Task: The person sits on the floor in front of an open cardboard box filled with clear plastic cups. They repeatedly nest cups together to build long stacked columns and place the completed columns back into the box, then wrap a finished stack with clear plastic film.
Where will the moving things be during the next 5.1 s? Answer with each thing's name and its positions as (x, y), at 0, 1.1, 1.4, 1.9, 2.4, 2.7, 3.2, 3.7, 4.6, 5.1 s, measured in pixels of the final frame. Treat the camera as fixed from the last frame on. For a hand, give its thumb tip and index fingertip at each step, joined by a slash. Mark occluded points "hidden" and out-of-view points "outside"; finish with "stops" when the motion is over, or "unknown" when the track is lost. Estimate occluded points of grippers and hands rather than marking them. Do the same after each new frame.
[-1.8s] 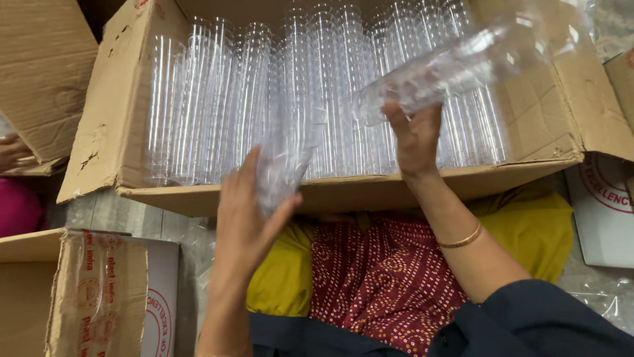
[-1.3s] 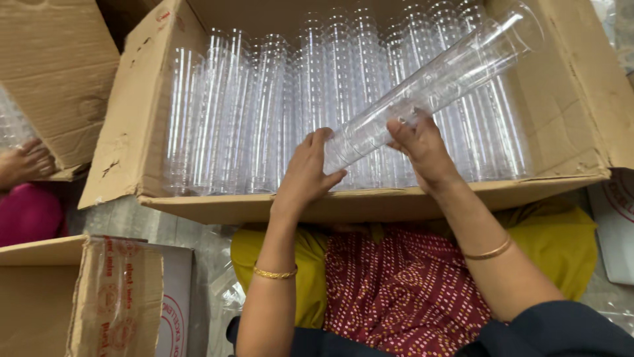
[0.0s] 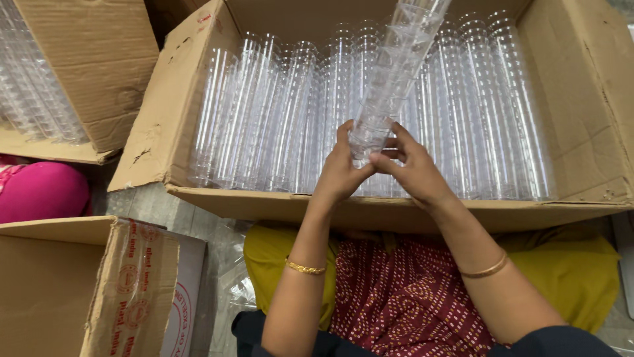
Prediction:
stack of clear plastic cups: (396, 69) (402, 74) (396, 84) (390, 102) (392, 111) (394, 110) (411, 97) (437, 88) (405, 102) (268, 116)
short stack of clear plastic cups: hidden hidden hidden hidden hidden hidden hidden hidden (565, 42) (432, 115)
left hand: (382, 162)/(350, 122) (391, 176)/(366, 116) (388, 173)/(377, 133) (378, 163)/(347, 132) (372, 169)/(339, 134) (374, 170)/(342, 135) (371, 174)/(343, 135) (368, 175)/(346, 134) (343, 172)/(319, 130) (269, 160)/(243, 136)
right hand: (372, 158)/(385, 123) (377, 163)/(389, 121) (374, 163)/(386, 118) (375, 163)/(385, 127) (381, 167)/(384, 145) (378, 169)/(382, 151) (413, 134)/(438, 93) (472, 101)/(519, 59) (612, 43)/(565, 31) (412, 147)/(433, 123)

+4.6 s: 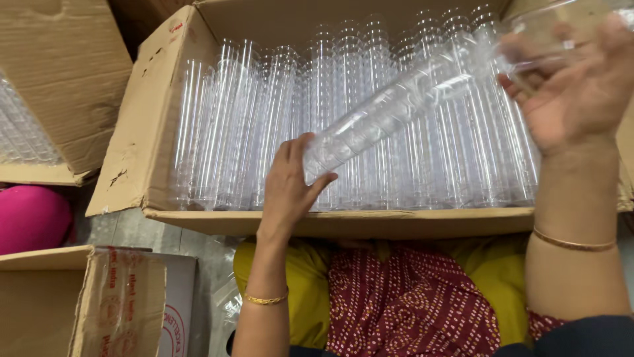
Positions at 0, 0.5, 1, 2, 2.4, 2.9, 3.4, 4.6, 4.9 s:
stack of clear plastic cups: (396, 107) (252, 124) (242, 132) stops
short stack of clear plastic cups: (560, 35) (423, 115) (420, 119) hidden hidden hidden hidden hidden hidden
stack of clear plastic cups: hidden (283, 123) (278, 111) (363, 82) (358, 95) (346, 89) (350, 100) (387, 95) (391, 98)
left hand: (335, 178)/(308, 136) (258, 168)/(229, 145) (289, 152)/(276, 147) (364, 139)/(355, 109) (374, 183)/(346, 113) (359, 161)/(318, 116) (354, 156)/(322, 125) (357, 165)/(328, 127) (356, 167)/(329, 128)
right hand: (611, 35)/(558, 23) (405, 149)/(425, 122) (402, 153)/(420, 127) (357, 163)/(368, 144) (370, 155)/(360, 128) (357, 166)/(366, 120) (355, 173)/(366, 128) (396, 127)/(418, 90) (417, 104)/(449, 67)

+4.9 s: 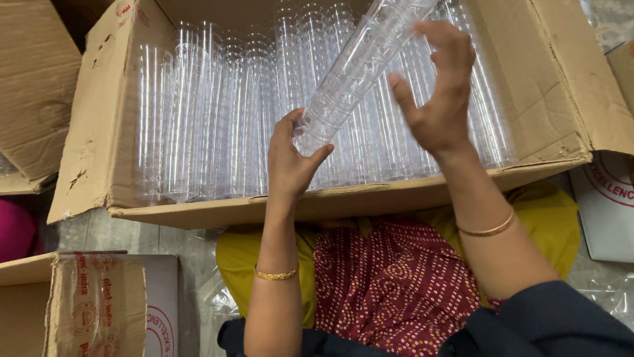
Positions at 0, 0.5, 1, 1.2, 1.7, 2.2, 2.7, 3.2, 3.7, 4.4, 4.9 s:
stack of clear plastic cups: (357, 69) (394, 71) (311, 62) (217, 106) (214, 114) stops
short stack of clear plastic cups: hidden hidden hidden (435, 55) (367, 106) (342, 142) hidden hidden hidden hidden hidden
stack of clear plastic cups: hidden hidden hidden (256, 111) (256, 111) (264, 52) (319, 73) (309, 74) (317, 71) (326, 71) (341, 71)
left hand: (332, 148)/(301, 110) (335, 152)/(310, 108) (298, 141)/(260, 108) (228, 147)/(196, 144) (318, 161)/(288, 160) (297, 94)/(275, 72) (348, 159)/(329, 101) (336, 140)/(295, 96) (338, 139)/(301, 97) (343, 145)/(306, 99) (348, 147)/(312, 98)
right hand: (385, 75)/(413, 35) outside outside (412, 77)/(448, 46) (358, 141)/(382, 108) (341, 174)/(346, 124) (350, 143)/(331, 104) (332, 155)/(335, 102) (336, 137)/(339, 112) (346, 60)/(356, 26) outside/(401, 7)

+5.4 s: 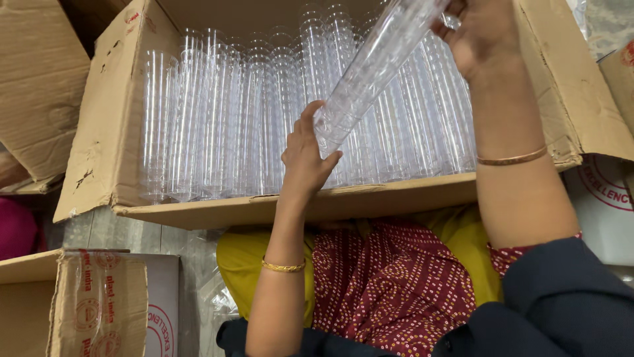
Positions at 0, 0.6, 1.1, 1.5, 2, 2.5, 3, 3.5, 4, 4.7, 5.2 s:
stack of clear plastic cups: (376, 64) (352, 80) (317, 98) (278, 117) stops
stack of clear plastic cups: hidden hidden (385, 20) (379, 63) (331, 82) (336, 82) (354, 89) (362, 91) (378, 81) (424, 73) (459, 66)
left hand: (339, 153)/(315, 100) (327, 162)/(304, 114) (301, 167)/(279, 127) (306, 132)/(283, 111) (335, 149)/(299, 112) (335, 152)/(300, 109) (336, 159)/(306, 112) (340, 165)/(315, 114) (375, 149)/(346, 91) (337, 174)/(297, 133) (323, 133)/(294, 121)
right hand: outside outside/(401, 5) outside (353, 113)/(376, 71) (353, 135)/(346, 124) (345, 151)/(337, 130) (365, 125)/(386, 75) (392, 99)/(410, 69) (370, 144)/(359, 109) (366, 133)/(392, 89) (394, 113)/(428, 78)

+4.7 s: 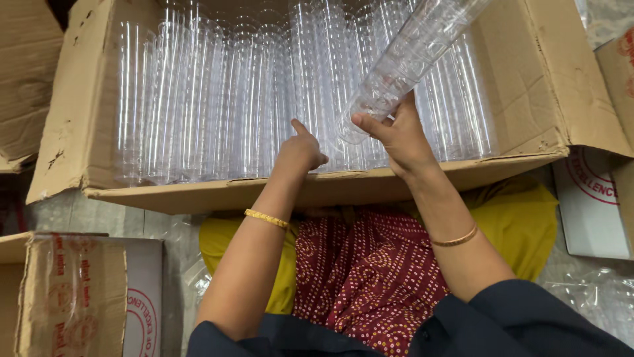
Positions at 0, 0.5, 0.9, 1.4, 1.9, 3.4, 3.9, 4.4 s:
stack of clear plastic cups: (416, 58) (453, 51) (458, 48) (434, 50) (331, 100) (357, 73) (309, 84) (297, 84)
long stack of clear plastic cups: (307, 79) (306, 76) (296, 123) (299, 138) hidden hidden hidden hidden
clear plastic cup: hidden hidden (299, 198) (305, 204) (317, 178) hidden hidden hidden
left hand: (327, 161)/(287, 117) (312, 118)/(283, 104) (290, 171)/(277, 145) (320, 221)/(283, 155) (337, 183)/(285, 113) (273, 98)/(288, 95) (339, 132)/(292, 88) (317, 144)/(264, 98)
right hand: (355, 119)/(384, 74) (383, 99)/(421, 63) (393, 93)/(432, 60) (390, 96)/(423, 42) (362, 109)/(321, 74) (352, 128)/(383, 61) (340, 165)/(350, 90) (332, 169)/(333, 101)

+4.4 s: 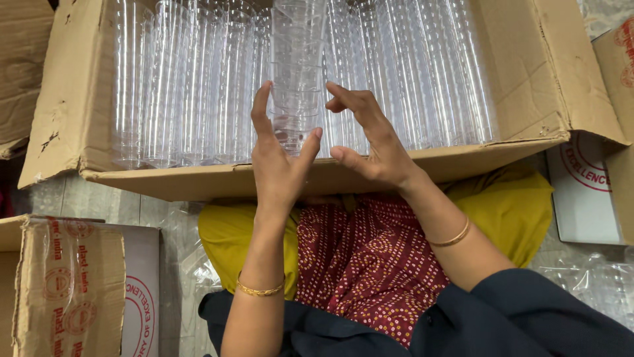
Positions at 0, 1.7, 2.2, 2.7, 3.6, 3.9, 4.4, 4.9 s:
stack of clear plastic cups: (297, 69) (315, 74) (343, 91) (318, 125) (331, 127) (344, 134) (360, 151) (365, 132)
left hand: (317, 132)/(264, 83) (319, 154)/(267, 98) (314, 188)/(278, 138) (296, 217)/(266, 175) (308, 212)/(320, 169) (319, 224)/(318, 174) (327, 236)/(323, 185) (316, 221)/(306, 172)

